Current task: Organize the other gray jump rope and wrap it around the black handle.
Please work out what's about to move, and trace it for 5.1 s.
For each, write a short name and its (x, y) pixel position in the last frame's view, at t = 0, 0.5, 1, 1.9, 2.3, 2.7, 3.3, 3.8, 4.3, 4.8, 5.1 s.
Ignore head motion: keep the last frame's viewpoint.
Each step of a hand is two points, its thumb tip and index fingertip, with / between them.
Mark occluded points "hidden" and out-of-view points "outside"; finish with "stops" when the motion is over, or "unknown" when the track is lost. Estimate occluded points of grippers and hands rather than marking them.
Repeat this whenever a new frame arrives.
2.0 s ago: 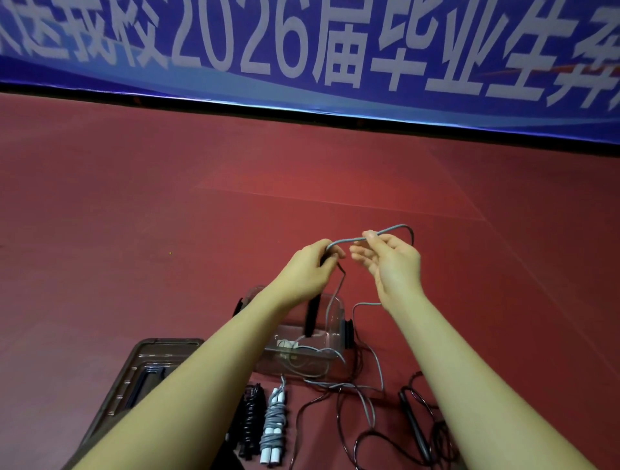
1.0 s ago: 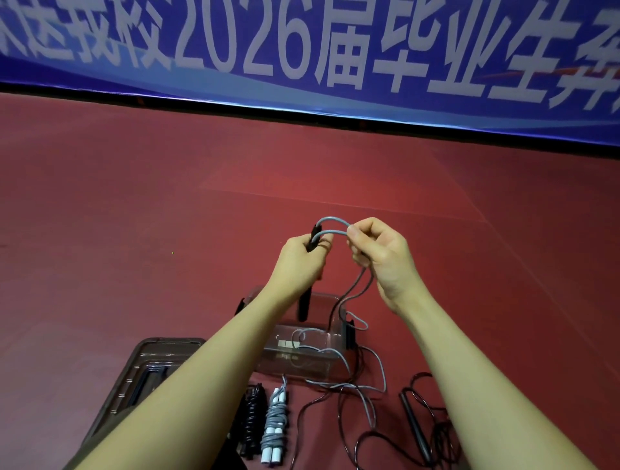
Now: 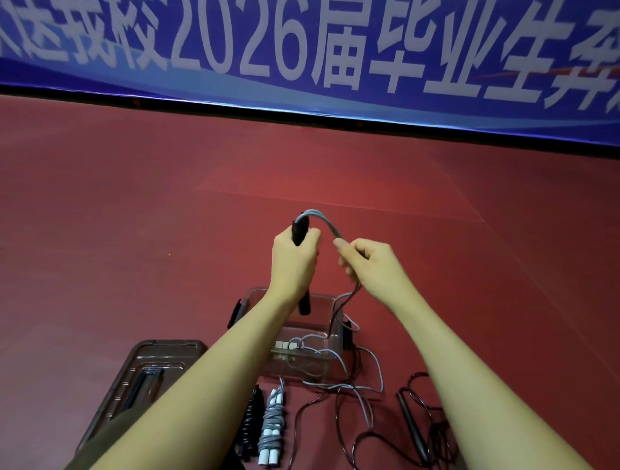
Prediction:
gray jump rope with black handles: (303, 260) (318, 254) (330, 248) (325, 271) (321, 278) (308, 248) (325, 293) (329, 253) (310, 259) (331, 297) (333, 271)
left hand: (319, 234)/(308, 245) (314, 223)/(308, 233) (316, 212)/(304, 216) (322, 265)/(310, 262) (306, 273)/(297, 271) (296, 250)/(287, 250) (317, 291)/(309, 284) (321, 250)/(310, 247) (290, 261)/(286, 261) (312, 288)/(306, 290) (314, 272)/(310, 270)
right hand: (333, 239)/(340, 265) (355, 232)/(354, 254) (379, 230)/(369, 260) (346, 252)/(352, 258) (369, 259)/(354, 254) (353, 262)/(355, 279) (356, 243)/(359, 242) (343, 273)/(346, 277) (347, 277)/(355, 286) (350, 259)/(358, 264) (362, 272)/(352, 274)

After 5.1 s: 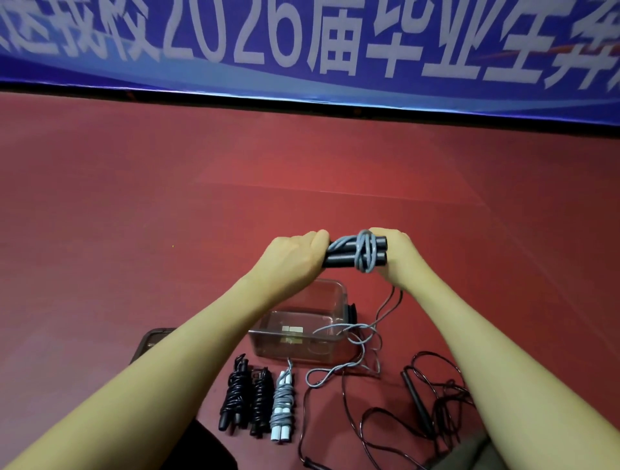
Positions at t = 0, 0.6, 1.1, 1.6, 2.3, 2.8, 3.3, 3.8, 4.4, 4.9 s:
gray jump rope with black handles: (339, 252) (319, 251) (343, 294) (348, 243) (331, 273) (343, 285) (328, 229) (320, 267) (346, 286) (321, 230)
left hand: (321, 253)/(317, 250) (287, 256)/(291, 253) (320, 281)/(321, 280) (338, 241)/(327, 240) (313, 263)/(310, 259) (326, 270)/(318, 272) (315, 234)/(308, 235) (294, 260)/(295, 256) (332, 267)/(328, 269) (313, 237)/(303, 243)
right hand: (367, 253)/(357, 255) (354, 254)/(346, 259) (351, 239)/(365, 245) (353, 261)/(359, 271) (354, 249)/(329, 243) (349, 246)/(372, 262) (332, 271)/(342, 276) (343, 248)/(326, 245) (358, 245)/(358, 247) (333, 279)/(341, 284)

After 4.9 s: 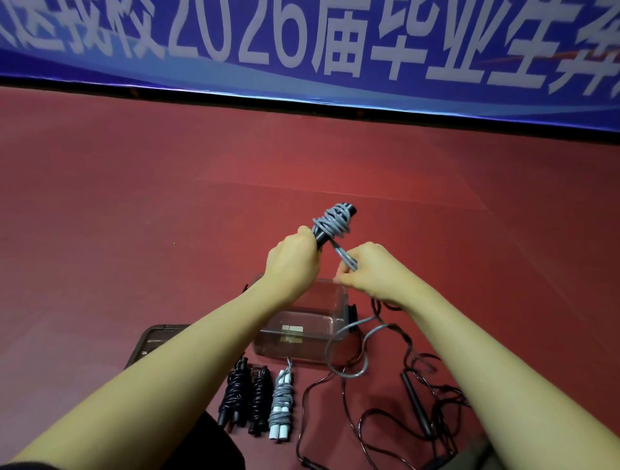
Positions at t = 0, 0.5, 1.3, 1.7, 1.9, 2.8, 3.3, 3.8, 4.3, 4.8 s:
gray jump rope with black handles: (325, 229) (324, 270) (353, 259) (322, 220) (310, 228) (329, 273) (331, 237) (316, 225) (317, 253) (344, 282)
left hand: (316, 236)/(306, 242) (303, 266)/(302, 264) (343, 250)/(331, 251) (308, 231)/(302, 219) (292, 239)/(287, 227) (310, 250)/(299, 260) (339, 244)/(316, 237) (312, 236)/(292, 231) (284, 256)/(291, 247) (310, 295)/(312, 279)
right hand: (335, 278)/(344, 283) (363, 277)/(358, 270) (356, 252)/(351, 250) (329, 262)/(345, 267) (324, 265)/(344, 271) (331, 247)/(349, 247) (346, 232)/(350, 245) (339, 250)/(340, 275) (327, 258)/(348, 275) (344, 227)/(345, 233)

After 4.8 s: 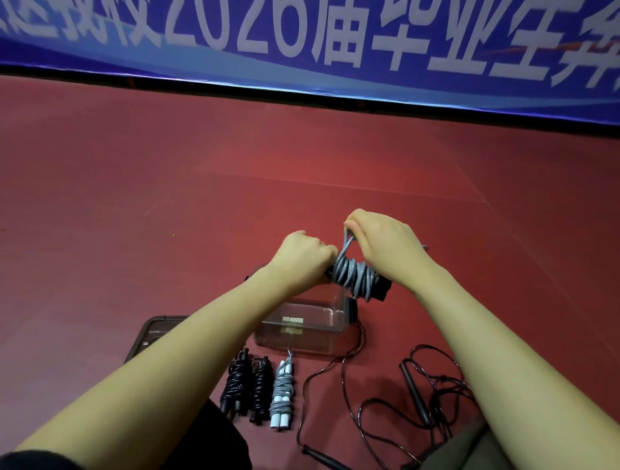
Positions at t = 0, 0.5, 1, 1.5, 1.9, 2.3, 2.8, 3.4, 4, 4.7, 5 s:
gray jump rope with black handles: (346, 273) (354, 263) (351, 269) (342, 264) (346, 260) (321, 212) (322, 222) (313, 226) (349, 280) (358, 275) (372, 287)
left hand: (311, 286)/(315, 270) (355, 240)/(355, 216) (334, 239)/(349, 234) (335, 253)/(339, 232) (353, 254)/(346, 231) (319, 226)/(307, 215) (310, 234)/(298, 221) (295, 235)/(287, 222) (334, 271)/(325, 261) (337, 259)/(341, 243) (343, 252)/(385, 249)
right hand: (346, 217)/(348, 224) (351, 215)/(366, 244) (370, 242)/(355, 237) (365, 237)/(346, 226) (367, 236)/(359, 240) (342, 239)/(348, 252) (331, 257)/(345, 248) (324, 238)/(332, 237) (368, 189)/(367, 202) (378, 191)/(378, 209) (377, 197)/(378, 216)

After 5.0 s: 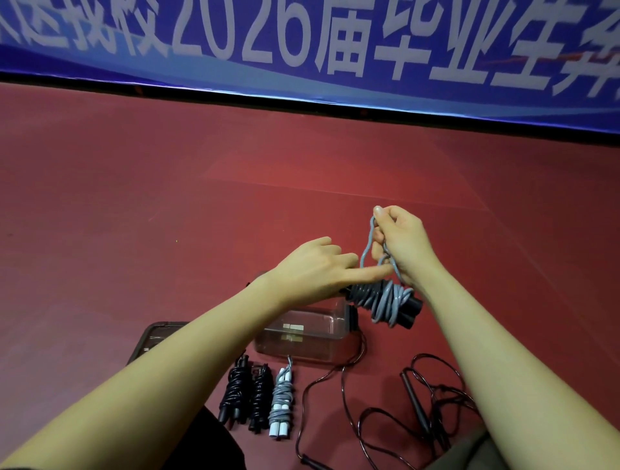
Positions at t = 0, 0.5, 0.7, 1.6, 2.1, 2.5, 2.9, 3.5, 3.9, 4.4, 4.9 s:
gray jump rope with black handles: (371, 296) (363, 279) (366, 280) (333, 222) (328, 224) (330, 238) (325, 263) (324, 269) (322, 251) (329, 241) (307, 237)
left hand: (342, 261)/(383, 258) (352, 261)/(366, 239) (365, 272)/(368, 246) (328, 240)/(328, 223) (314, 243)/(314, 234) (304, 251)/(303, 236) (304, 257)/(305, 251) (284, 274)/(298, 270) (302, 223)/(301, 194) (326, 264)/(329, 210) (298, 250)/(295, 230)
right hand: (377, 207)/(377, 226) (360, 223)/(356, 234) (361, 226)/(355, 237) (337, 249)/(336, 258) (338, 273)/(353, 273) (330, 281)/(341, 278) (343, 290)/(345, 278) (329, 268)/(332, 262) (331, 250)/(335, 251) (335, 247)/(337, 248) (330, 243)/(333, 254)

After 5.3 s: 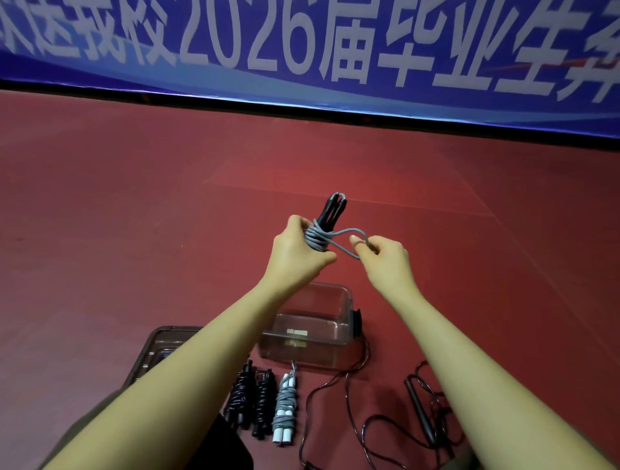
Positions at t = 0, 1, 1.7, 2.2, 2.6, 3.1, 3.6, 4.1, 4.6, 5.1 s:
gray jump rope with black handles: (318, 235) (347, 235) (345, 244) (346, 242) (342, 249) (335, 243) (344, 249) (351, 244) (356, 245) (357, 241)
left hand: (327, 253)/(316, 232) (352, 244)/(341, 210) (360, 259)/(340, 232) (348, 252)/(332, 218) (357, 256)/(349, 216) (342, 252)/(329, 244) (350, 265)/(339, 241) (347, 259)/(341, 241) (343, 262)/(346, 228) (361, 253)/(364, 208)
right hand: (355, 236)/(370, 259) (361, 226)/(352, 221) (355, 228)/(347, 224) (350, 230)/(351, 238) (357, 236)/(343, 224) (341, 231)/(340, 237) (351, 233)/(342, 225) (354, 238)/(360, 230) (366, 248)/(374, 237) (366, 243)/(370, 230)

